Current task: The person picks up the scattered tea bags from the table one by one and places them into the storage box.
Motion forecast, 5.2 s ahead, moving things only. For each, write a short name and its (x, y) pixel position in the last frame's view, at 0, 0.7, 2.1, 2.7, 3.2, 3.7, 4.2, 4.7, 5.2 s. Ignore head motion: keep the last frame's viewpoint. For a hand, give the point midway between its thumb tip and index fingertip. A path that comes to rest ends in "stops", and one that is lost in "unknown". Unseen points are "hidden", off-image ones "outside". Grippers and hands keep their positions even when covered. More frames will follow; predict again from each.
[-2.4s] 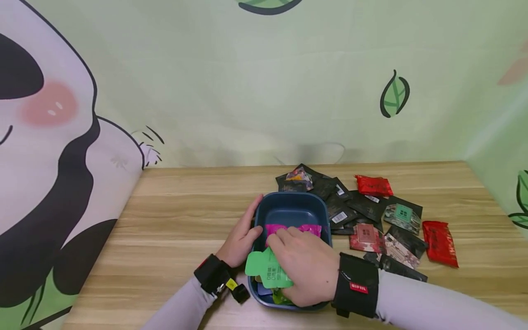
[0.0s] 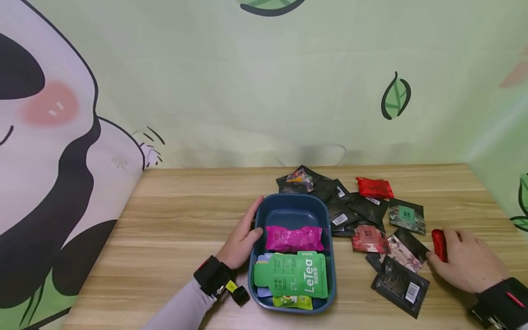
red tea packet: (440, 245) (448, 253) (300, 221) (284, 221) stops
red tea packet: (375, 188) (375, 188) (375, 188) (375, 188) (375, 188) (375, 188) (366, 187) (365, 187) (349, 187)
right hand: (423, 237) (434, 244) (289, 215) (271, 206) (308, 189) (339, 182) (349, 184) (350, 183) (336, 183)

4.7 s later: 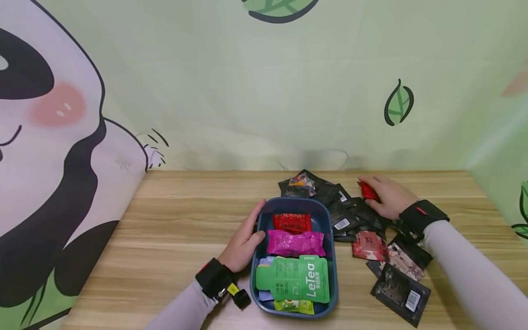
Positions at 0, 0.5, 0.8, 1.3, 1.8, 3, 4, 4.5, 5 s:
red tea packet: (368, 192) (353, 191) (332, 194) (289, 207) (279, 216) (295, 216) stops
black sachet with barcode: (401, 294) (401, 294) (401, 294) (401, 294) (401, 294) (401, 294) (401, 306) (401, 305) (394, 300)
right hand: (352, 187) (338, 187) (317, 189) (280, 199) (267, 208) (340, 218) (375, 285) (374, 292) (366, 283)

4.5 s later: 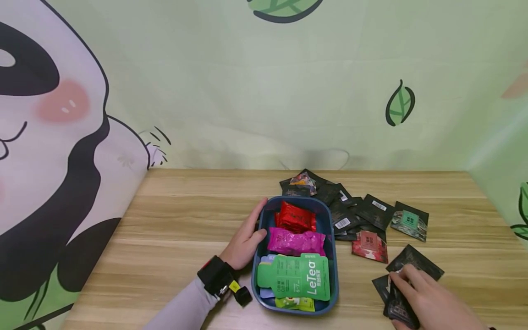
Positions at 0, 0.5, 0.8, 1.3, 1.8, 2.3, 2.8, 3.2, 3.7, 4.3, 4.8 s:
black sachet with barcode: (400, 303) (393, 298) (383, 278) (312, 282) (303, 279) (316, 283) stops
black sachet with pale pink label: (413, 265) (413, 265) (413, 265) (413, 265) (413, 265) (413, 265) (413, 265) (405, 281) (392, 294) (377, 295) (370, 294)
right hand: (373, 290) (366, 281) (358, 261) (294, 251) (275, 254) (300, 254) (365, 259) (386, 269) (380, 281) (365, 284) (353, 285)

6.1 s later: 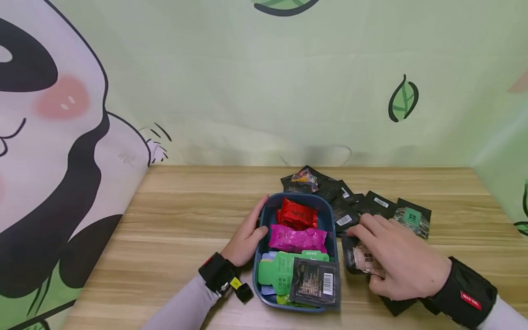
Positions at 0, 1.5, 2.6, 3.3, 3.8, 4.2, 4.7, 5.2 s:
black sachet with pale pink label: (363, 257) (291, 272) stops
black sachet with barcode: (398, 304) (398, 304) (398, 304) (394, 287) (390, 284) (380, 285) (357, 255) (301, 259)
right hand: (346, 249) (303, 252) (367, 270) (372, 275) (373, 276) (363, 277) (341, 248) (293, 252)

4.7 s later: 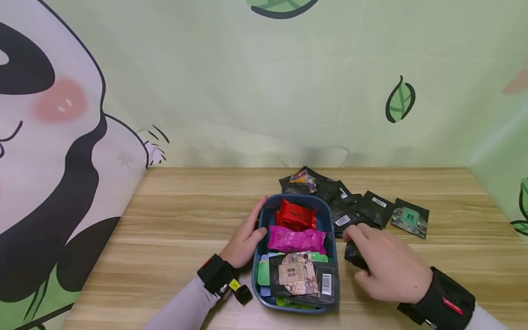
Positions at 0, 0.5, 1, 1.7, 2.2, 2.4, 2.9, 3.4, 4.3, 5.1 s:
black sachet with barcode: (356, 256) (300, 260) (288, 265) (305, 274) stops
black sachet with green label: (410, 217) (410, 217) (410, 217) (410, 217) (410, 217) (404, 217) (404, 219) (400, 221) (346, 224) (307, 231)
right hand: (340, 248) (291, 253) (277, 259) (319, 225) (375, 206) (380, 210) (381, 212) (381, 218) (331, 220) (298, 218)

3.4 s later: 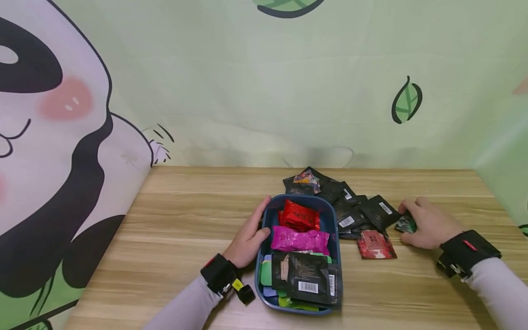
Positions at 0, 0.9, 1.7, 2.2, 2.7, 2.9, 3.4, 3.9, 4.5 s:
black sachet with green label: (406, 223) (351, 225) (310, 231) stops
black sachet with barcode: (380, 212) (380, 212) (380, 212) (380, 212) (377, 214) (377, 212) (376, 213) (375, 214) (370, 212)
right hand: (386, 220) (335, 221) (301, 219) (344, 211) (356, 212) stops

